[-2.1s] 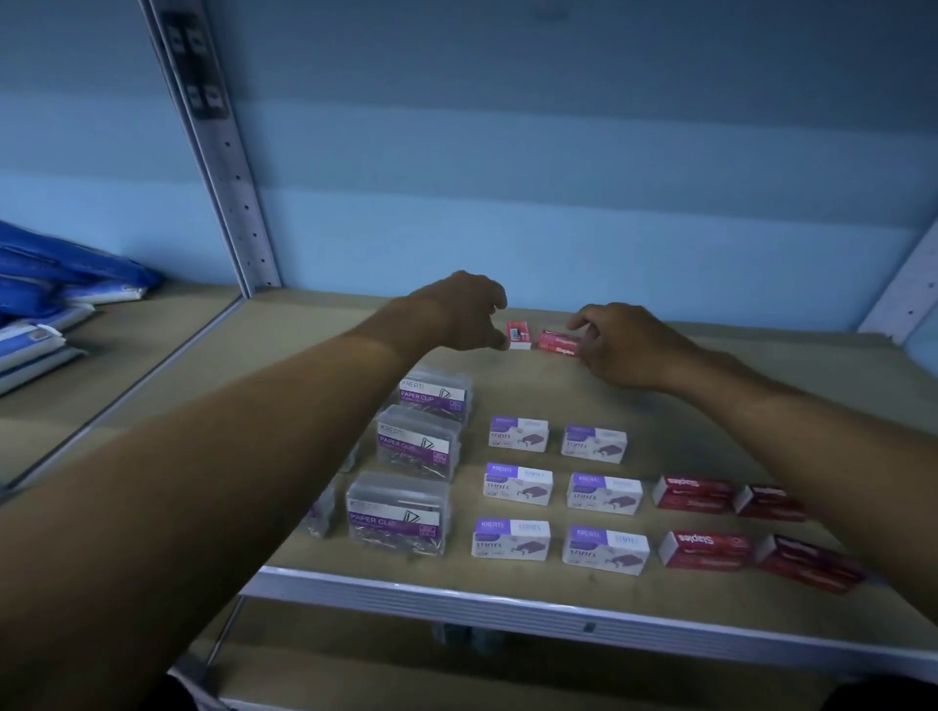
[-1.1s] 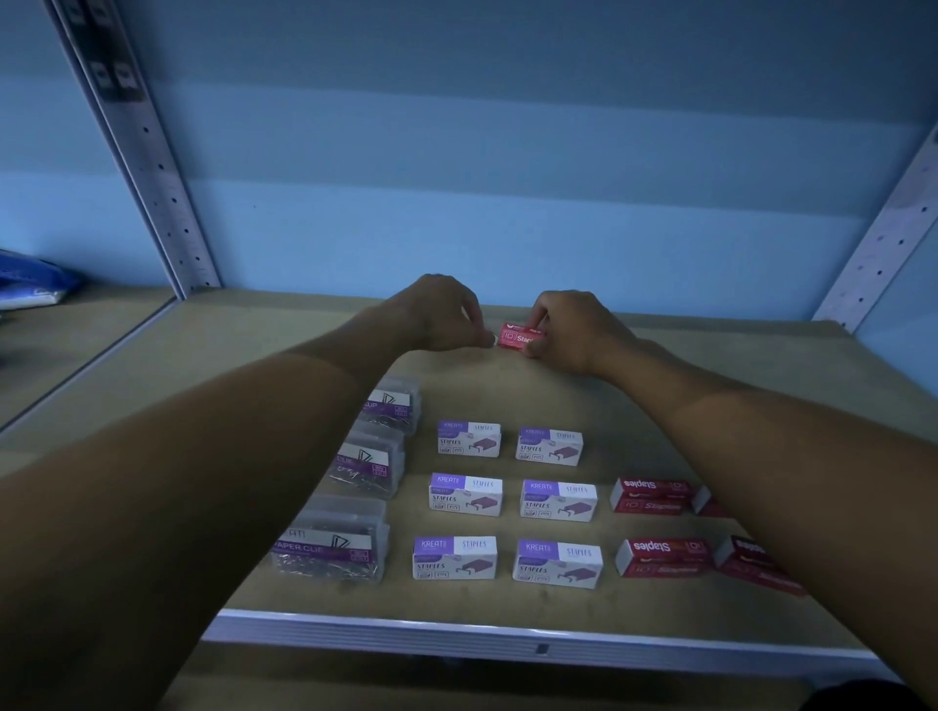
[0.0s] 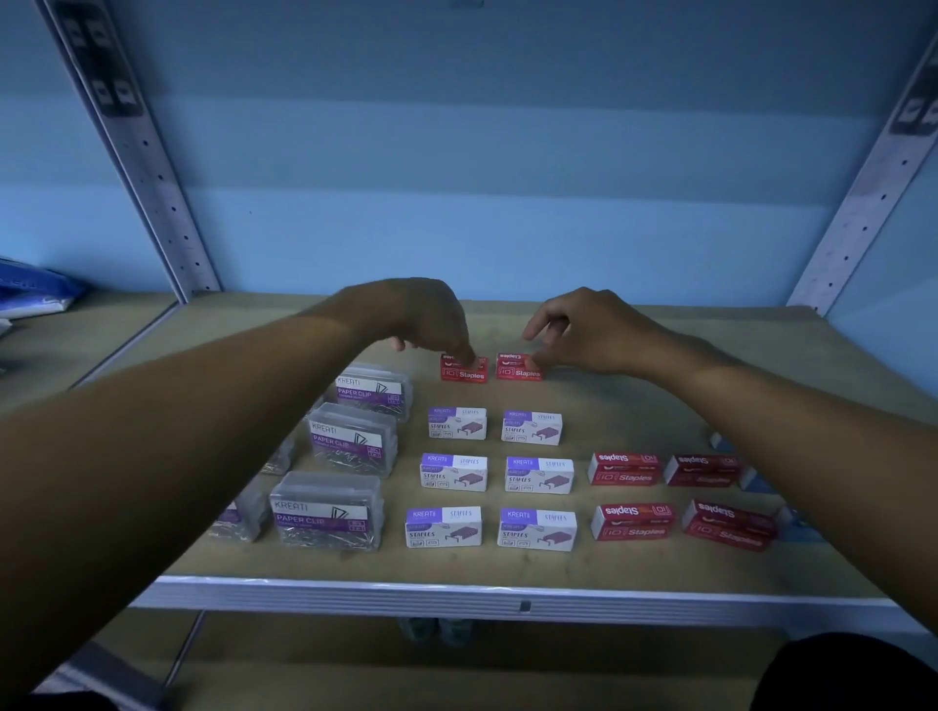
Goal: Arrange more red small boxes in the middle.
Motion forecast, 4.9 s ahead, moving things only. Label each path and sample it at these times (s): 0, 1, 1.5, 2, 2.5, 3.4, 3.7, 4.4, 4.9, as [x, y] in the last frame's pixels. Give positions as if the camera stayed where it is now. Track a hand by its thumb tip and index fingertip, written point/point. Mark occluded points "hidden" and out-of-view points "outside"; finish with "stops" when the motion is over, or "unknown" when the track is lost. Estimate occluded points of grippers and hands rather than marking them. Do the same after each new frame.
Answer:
red staples box: [465, 368] [611, 412] [622, 429] [647, 431] [679, 434] stops
red staples box: [519, 367] [664, 414] [671, 430] hidden hidden hidden hidden hidden hidden
blue staples box: [794, 525] [794, 525] [794, 525] [794, 525] [804, 521] [831, 534] [846, 537] [865, 545] [865, 545]
blue staples box: hidden [915, 532] [915, 532] [915, 532] [921, 536] [931, 541] [935, 543] outside outside
left hand: [479, 358]/[456, 349] [603, 401]/[599, 389] [616, 422]/[612, 404] [764, 462]/[754, 439] [859, 524]/[808, 465] [866, 531]/[835, 497] [869, 535]/[840, 504] [885, 527]/[847, 470] [825, 470]/[801, 443]
right hand: [529, 362]/[527, 343] [679, 411]/[672, 403] [687, 427]/[678, 419] [856, 423]/[819, 413] [936, 526]/[909, 497] outside/[917, 521] outside/[911, 519] outside/[930, 495] [884, 486]/[855, 466]

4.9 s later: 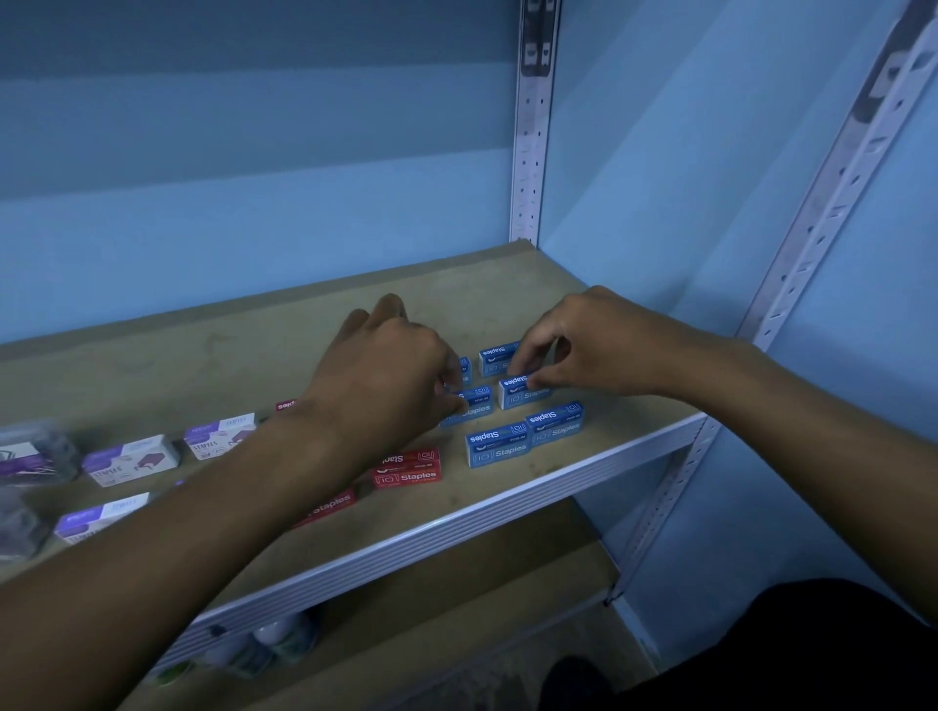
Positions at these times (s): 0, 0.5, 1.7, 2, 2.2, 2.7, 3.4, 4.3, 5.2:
blue staples box: [471, 405] [498, 404] [501, 421] [501, 420] [491, 426] stops
blue staples box: [522, 390] [542, 389] [546, 407] stops
blue staples box: [463, 368] [463, 368] [463, 368] [463, 368] [463, 368] [446, 377] [487, 391] [494, 412] [482, 413]
blue staples box: [500, 358] [500, 358] [500, 358] [500, 358] [500, 358] [501, 360] [532, 376] [539, 398] [531, 399]
left hand: [475, 391]/[465, 372] [502, 392]/[484, 378] [523, 433]/[499, 406] [525, 428]/[496, 394] [480, 377]/[463, 345] [442, 368]/[431, 362] [480, 380]/[469, 372] [487, 407]/[480, 407] [346, 403]/[350, 389]
right hand: [531, 387]/[511, 377] [548, 387]/[530, 378] [547, 424]/[526, 405] [540, 421]/[519, 394] [528, 365]/[513, 344] [510, 355]/[490, 350] [539, 373]/[519, 367] [539, 389]/[517, 392] [449, 359]/[422, 364]

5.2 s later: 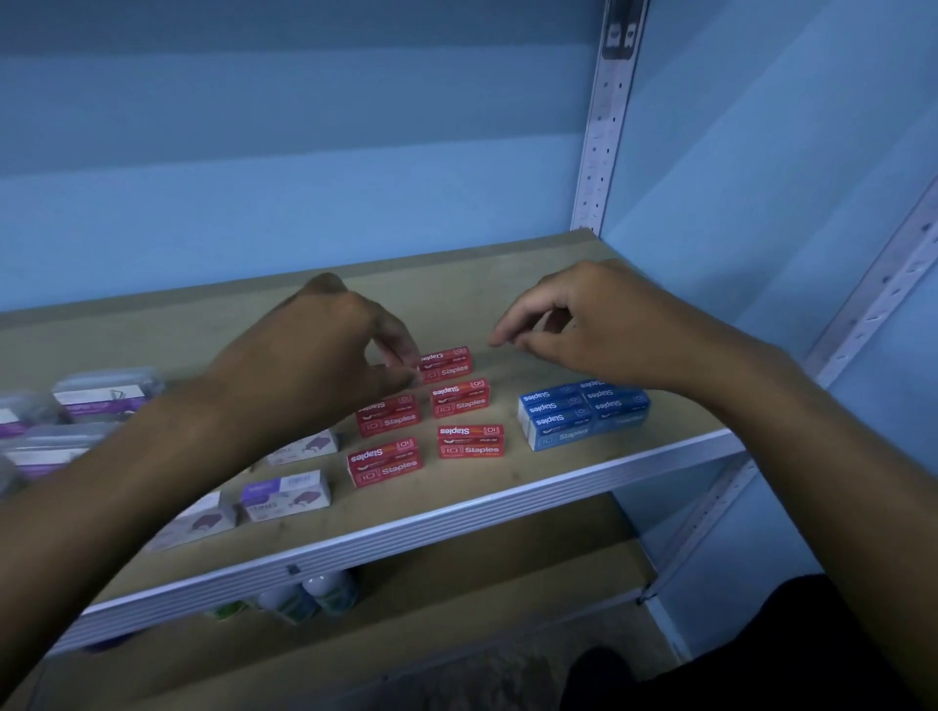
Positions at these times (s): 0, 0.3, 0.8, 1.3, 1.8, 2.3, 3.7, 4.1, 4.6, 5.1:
red staples box: [381, 377] [381, 377] [381, 377] [381, 377] [381, 377] [381, 377] [381, 377] [378, 375] [392, 391] [403, 415]
red staples box: [446, 365] [446, 365] [446, 365] [446, 365] [446, 365] [446, 365] [446, 365] [439, 370] [450, 384] [456, 406]
red staples box: [388, 415] [391, 413] [396, 411] [393, 430] [394, 433] [389, 438] [401, 439] stops
red staples box: [460, 397] [457, 399] [464, 395] [466, 418] [464, 421] stops
red staples box: [384, 463] [384, 463] [384, 463] [384, 463] [384, 463] [393, 458] [406, 461] stops
left hand: [421, 373]/[422, 361] [399, 400]/[403, 370] [399, 400]/[405, 372] [398, 431]/[400, 404] [408, 440]/[408, 416] [404, 457]/[404, 425] [372, 385]/[364, 349] [372, 372]/[370, 354] [392, 385]/[383, 365] [404, 414]/[399, 395]
right hand: [520, 339]/[494, 342] [458, 389]/[443, 374] [457, 387]/[444, 374] [461, 415]/[448, 406] [455, 414]/[442, 408] [465, 455]/[447, 418] [451, 359]/[437, 328] [450, 366]/[437, 360] [450, 374]/[440, 364] [456, 407]/[447, 391]

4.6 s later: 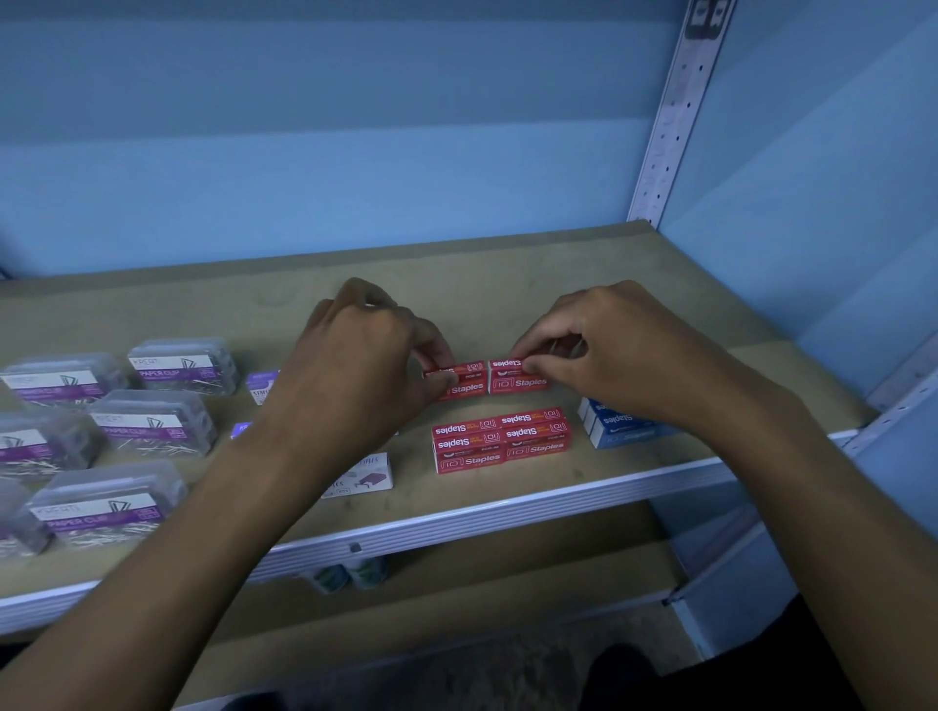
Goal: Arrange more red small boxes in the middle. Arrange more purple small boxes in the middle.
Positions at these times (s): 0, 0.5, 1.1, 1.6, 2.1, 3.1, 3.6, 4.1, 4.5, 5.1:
red staples box: [463, 380] [476, 406] [480, 415] [468, 415] [466, 418] hidden hidden hidden hidden hidden
red staples box: [516, 375] [523, 399] [525, 410] [531, 409] [530, 410] hidden hidden hidden hidden hidden
red staples box: [469, 450] [469, 450] [469, 450] [468, 447] [471, 449] [322, 509] stops
red staples box: [535, 438] [535, 438] [535, 438] [534, 441] [535, 441] [515, 454] hidden hidden hidden hidden
purple and white staples box: [251, 437] [251, 437] [251, 437] [251, 437] [251, 437] [251, 437] [255, 442] [237, 459] [246, 463] [250, 473]
purple and white staples box: [383, 425] [383, 425] [383, 425] [383, 425] [383, 425] [383, 425] [376, 416] [368, 428] [358, 438] [357, 450]
left hand: [459, 373]/[448, 352] [472, 403]/[465, 383] [466, 415]/[463, 404] [498, 477]/[475, 397] [493, 465]/[476, 395] [281, 433]/[287, 392] [286, 427]/[295, 387] [259, 442]/[272, 401] [257, 458]/[271, 427] [278, 480]/[285, 449]
right hand: [518, 365]/[505, 354] [524, 400]/[512, 382] [524, 406]/[511, 397] [515, 468]/[503, 391] [512, 457]/[499, 395] [348, 413]/[335, 388] [352, 408]/[339, 399] [343, 420]/[328, 411] [345, 436]/[329, 433] [319, 468]/[328, 449]

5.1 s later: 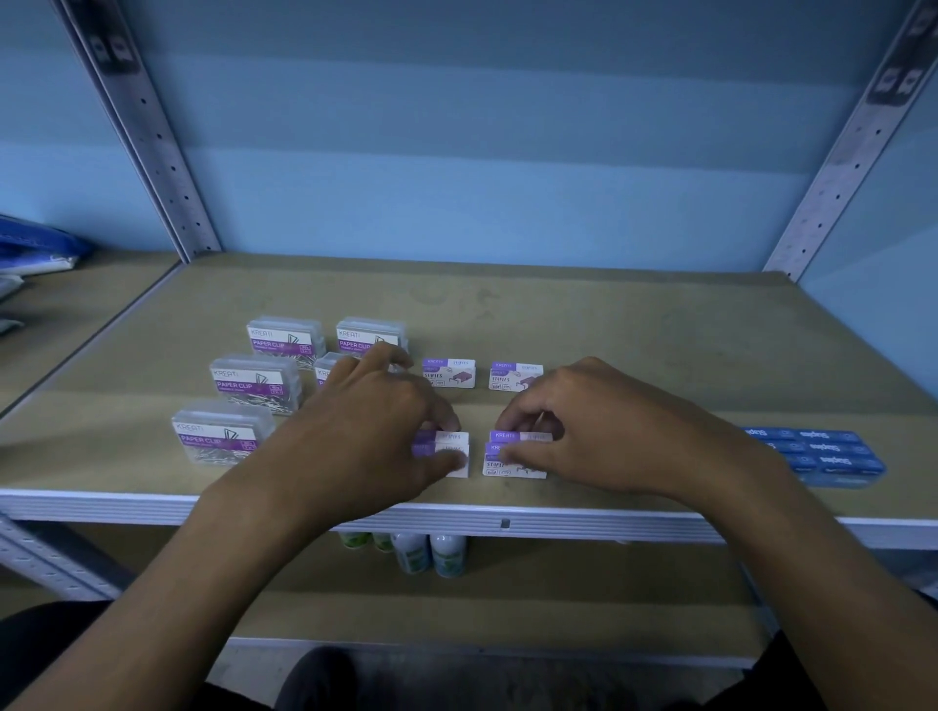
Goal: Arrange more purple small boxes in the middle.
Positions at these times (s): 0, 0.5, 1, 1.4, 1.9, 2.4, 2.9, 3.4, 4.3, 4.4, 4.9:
purple and white staples box: [448, 374] [448, 374] [448, 374] [448, 374] [448, 374] [454, 373] [464, 377] [461, 422] [465, 431] [464, 431] [454, 429]
purple and white staples box: [516, 377] [516, 377] [516, 377] [516, 377] [516, 377] [513, 374] [518, 379] [517, 424] [510, 430] [509, 430] [517, 431]
left hand: [469, 448]/[465, 425] [473, 457]/[478, 420] [481, 457]/[487, 423] [487, 439]/[488, 387] [454, 373]/[452, 334] [445, 370]/[446, 353] [456, 367]/[462, 356] [454, 411]/[466, 398] [452, 419]/[465, 412] [451, 417]/[465, 415] [475, 472]/[471, 420]
right hand: [498, 446]/[498, 432] [512, 461]/[500, 437] [512, 465]/[497, 436] [496, 454]/[497, 406] [518, 377]/[508, 335] [520, 372]/[503, 361] [532, 372]/[510, 364] [527, 413]/[501, 408] [528, 420]/[499, 419] [529, 420]/[498, 421] [503, 480]/[494, 430]

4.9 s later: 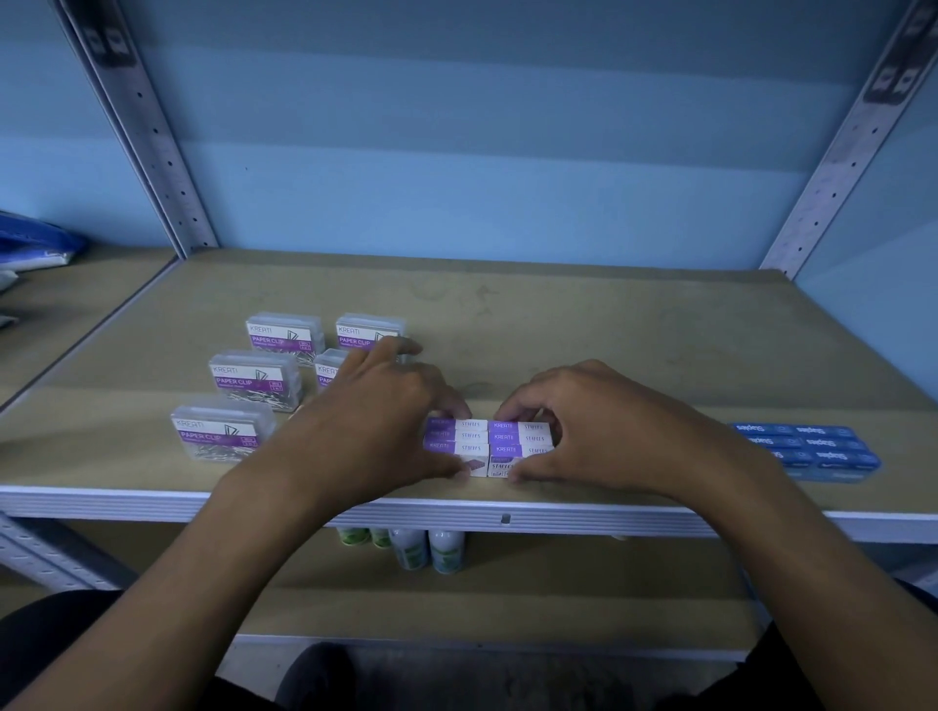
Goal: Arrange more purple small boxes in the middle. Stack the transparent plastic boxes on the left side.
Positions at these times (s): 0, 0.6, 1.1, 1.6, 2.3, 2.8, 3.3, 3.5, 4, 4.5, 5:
clear plastic paper clip box: [221, 431] [221, 431] [221, 431] [221, 431] [221, 431] [221, 431] [238, 434] [253, 437] stops
clear plastic paper clip box: [255, 378] [253, 378] [251, 378] [252, 379] [251, 407] [236, 405] [257, 401] [267, 400] stops
clear plastic paper clip box: [328, 367] [328, 367] [315, 379] [316, 380] [311, 404] [314, 401] [334, 400] [336, 401] stops
left hand: [476, 467]/[472, 416] [364, 368]/[362, 332] [250, 372]/[269, 335] [243, 377]/[270, 342] [234, 393]/[270, 375] [236, 426]/[265, 335] [230, 445]/[264, 369] [243, 445]/[272, 373] [235, 373]/[253, 334] [261, 345]/[269, 290] [261, 331]/[275, 313]
right hand: [504, 476]/[495, 426] [432, 392]/[430, 354] [366, 377]/[349, 335] [374, 374]/[349, 354] [369, 400]/[341, 391] [340, 401]/[341, 377] [348, 461]/[330, 375] [349, 459]/[330, 378] [328, 401]/[333, 338] [368, 343]/[358, 295] [398, 337]/[356, 320]

